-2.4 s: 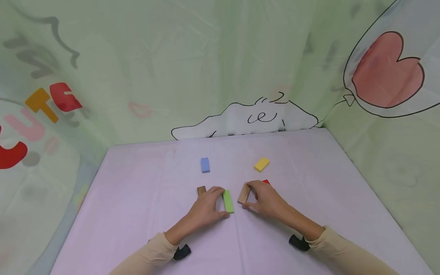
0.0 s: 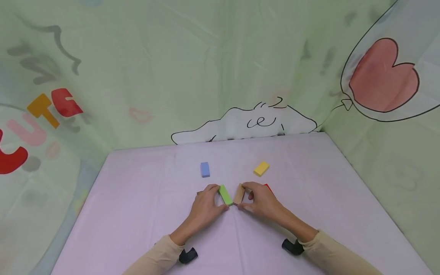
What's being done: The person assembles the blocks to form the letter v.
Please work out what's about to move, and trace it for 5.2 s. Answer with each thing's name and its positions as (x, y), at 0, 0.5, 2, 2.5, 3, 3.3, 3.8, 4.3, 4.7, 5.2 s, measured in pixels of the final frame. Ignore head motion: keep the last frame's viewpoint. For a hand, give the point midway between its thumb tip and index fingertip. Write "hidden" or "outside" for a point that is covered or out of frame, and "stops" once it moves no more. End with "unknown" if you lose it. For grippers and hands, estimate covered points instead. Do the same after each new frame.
left hand: (234, 196) (234, 194) (235, 189) (232, 183) (240, 193) (244, 201) (247, 211) (247, 212) unknown
right hand: (250, 195) (250, 194) (251, 193) (253, 188) (257, 183) (263, 177) (272, 171) stops

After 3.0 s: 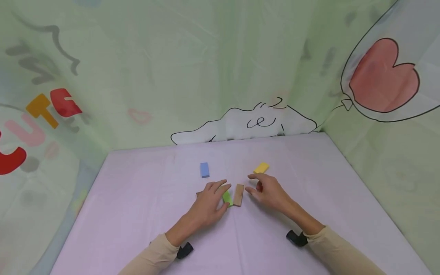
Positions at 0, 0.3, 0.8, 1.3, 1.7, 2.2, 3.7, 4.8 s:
yellow block: (261, 168) (261, 168) (261, 168) (261, 168) (261, 168) (261, 169) (250, 171) (244, 175)
left hand: (240, 193) (243, 202) (246, 211) (246, 212) unknown
right hand: (257, 184) (263, 178) (271, 171) (274, 167) (274, 169) (272, 170) (261, 172) (256, 175)

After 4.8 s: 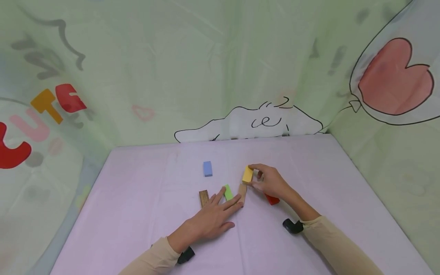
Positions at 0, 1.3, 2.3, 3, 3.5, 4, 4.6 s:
right hand: (260, 175) (258, 177) (257, 178) (256, 178) (257, 179) (254, 188) (253, 189)

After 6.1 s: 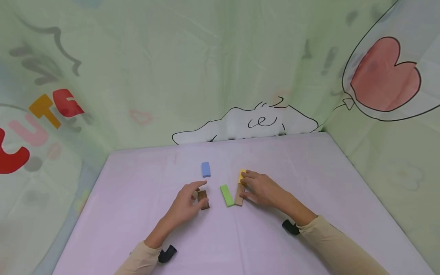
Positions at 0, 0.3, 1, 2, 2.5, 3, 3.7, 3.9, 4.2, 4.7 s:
dark brown wooden block: (203, 199) (203, 199) (203, 199) (204, 199) (203, 199) (202, 196) (205, 189) (206, 186) (207, 184) (215, 180)
left hand: (217, 191) (213, 193) (212, 200) (212, 200) (212, 199) (211, 197) (213, 190) (215, 187) (217, 184) (223, 180)

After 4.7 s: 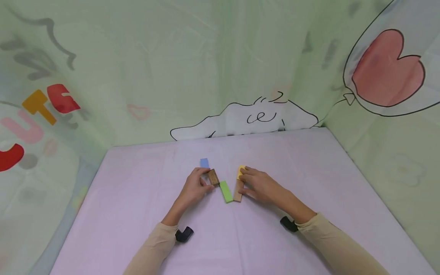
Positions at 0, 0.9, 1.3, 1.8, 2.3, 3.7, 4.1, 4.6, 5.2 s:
left hand: (222, 177) (226, 174) (227, 174) (228, 174) (229, 175) (232, 175) (242, 190) (246, 204) (245, 203)

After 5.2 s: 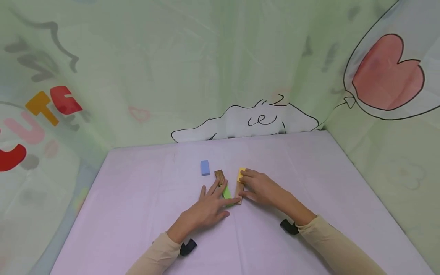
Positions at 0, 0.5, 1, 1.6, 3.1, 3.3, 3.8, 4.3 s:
red block: hidden hidden (269, 195) (268, 192) (267, 191) (267, 188) (266, 179) (261, 172)
right hand: (251, 188) (252, 184) (269, 182) (279, 190) (279, 190) (279, 188) (278, 179) (273, 172)

